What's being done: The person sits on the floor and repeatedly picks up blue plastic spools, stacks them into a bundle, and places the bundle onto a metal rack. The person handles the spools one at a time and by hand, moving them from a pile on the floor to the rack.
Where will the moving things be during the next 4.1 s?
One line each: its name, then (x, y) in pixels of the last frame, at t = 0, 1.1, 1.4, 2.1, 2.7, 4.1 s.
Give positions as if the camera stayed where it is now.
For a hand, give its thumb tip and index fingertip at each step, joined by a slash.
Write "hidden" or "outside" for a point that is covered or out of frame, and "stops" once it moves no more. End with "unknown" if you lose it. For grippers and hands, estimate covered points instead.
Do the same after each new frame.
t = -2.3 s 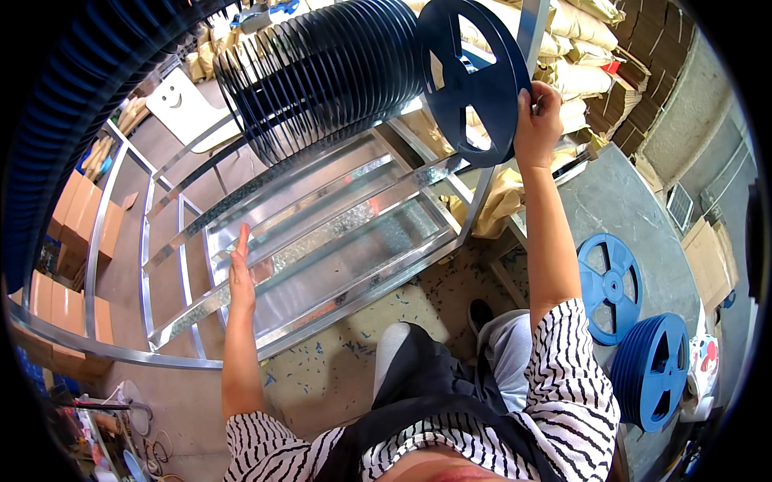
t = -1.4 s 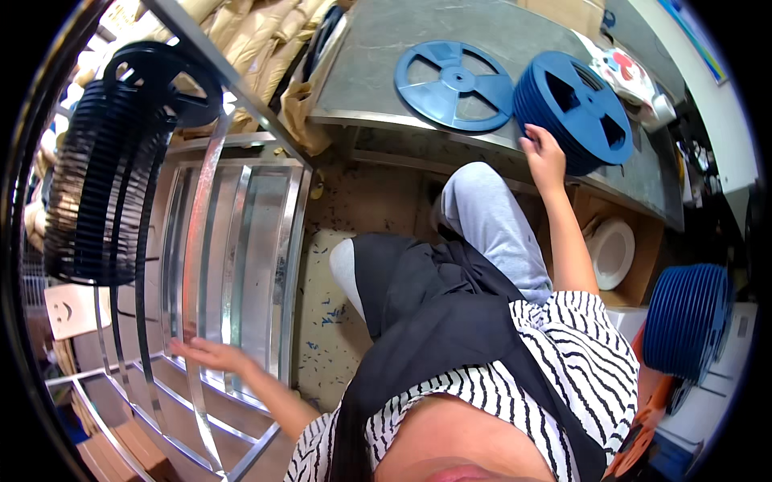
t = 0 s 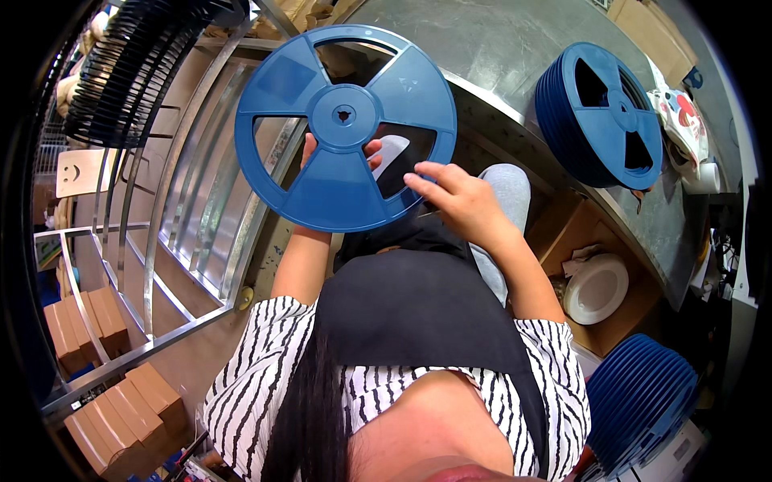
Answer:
blue plastic spool: (345, 123) (332, 94) outside outside outside outside
left hand: (306, 134)/(360, 122) (308, 84)/(357, 81) outside outside outside (552, 64)/(550, 49)
right hand: (436, 199)/(416, 180) (420, 168)/(396, 131) (438, 28)/(441, 10) outside outside (657, 171)/(653, 165)

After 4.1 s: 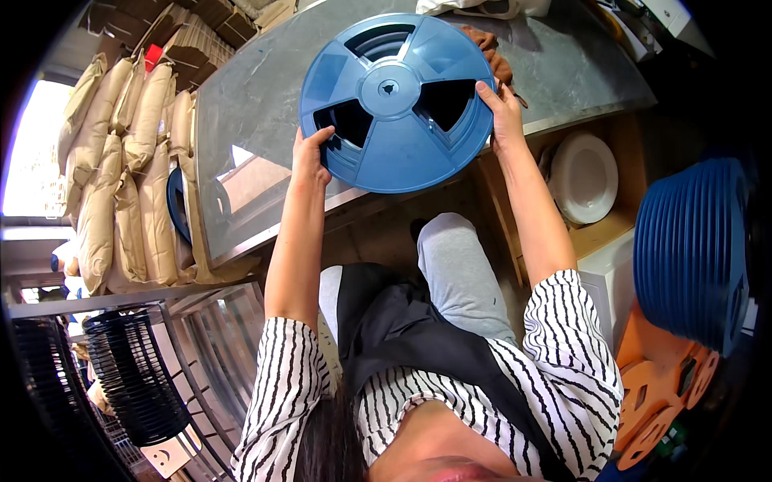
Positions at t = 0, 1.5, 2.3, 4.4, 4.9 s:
blue plastic spool: (392, 94) (337, 305) (342, 301) (305, 399) (307, 398)
stack of blue plastic spools: (396, 108) (346, 308) (350, 305) (338, 287) (336, 288)
left hand: (333, 128)/(322, 114) (331, 353)/(322, 352) (330, 348)/(318, 345) (323, 316)/(321, 308) (323, 309)/(320, 304)
right hand: (480, 81)/(477, 76) (372, 268)/(375, 263) (373, 263)/(377, 258) (329, 405)/(320, 410) (339, 418)/(332, 417)

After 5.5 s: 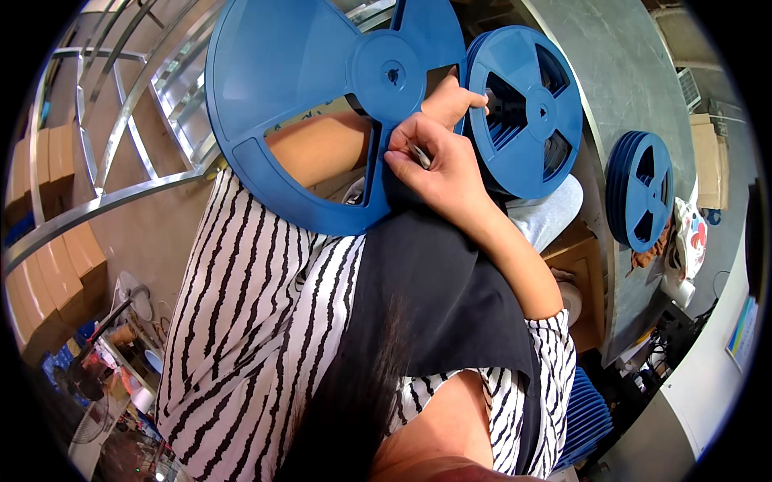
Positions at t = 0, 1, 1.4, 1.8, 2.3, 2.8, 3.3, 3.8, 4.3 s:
blue plastic spool: (359, 89) (329, 81) (310, 100) (314, 98) (315, 96) (298, 102) (317, 78) (348, 103) (359, 113)
blue plastic spool: (533, 112) (530, 107) (510, 109) (506, 107) (507, 106) (495, 96) (608, 122) (402, 82) (407, 88)
stack of blue plastic spools: (523, 118) (518, 116) (502, 114) (499, 111) (501, 110) (490, 104) (515, 109) (528, 105) (533, 108)
small metal trimming knife: (417, 154) (407, 137) (559, 146) (554, 142) (552, 139) (584, 168) (647, 245) (473, 167) hidden
left hand: (485, 100)/(480, 78) (465, 99)/(467, 91) (442, 106)/(443, 101) (444, 106)/(443, 100) (445, 106)/(445, 100) (423, 93)/(425, 86) (453, 64)/(456, 75) (494, 103)/(492, 99) (499, 109)/(501, 107)
right hand: (393, 161)/(398, 148) (384, 144)/(398, 132) (546, 134)/(547, 138) (538, 129)/(541, 133) (537, 128)/(541, 132) (539, 153)/(542, 149) (624, 207)/(671, 175) (479, 181)/(494, 163) (469, 186)/(470, 175)

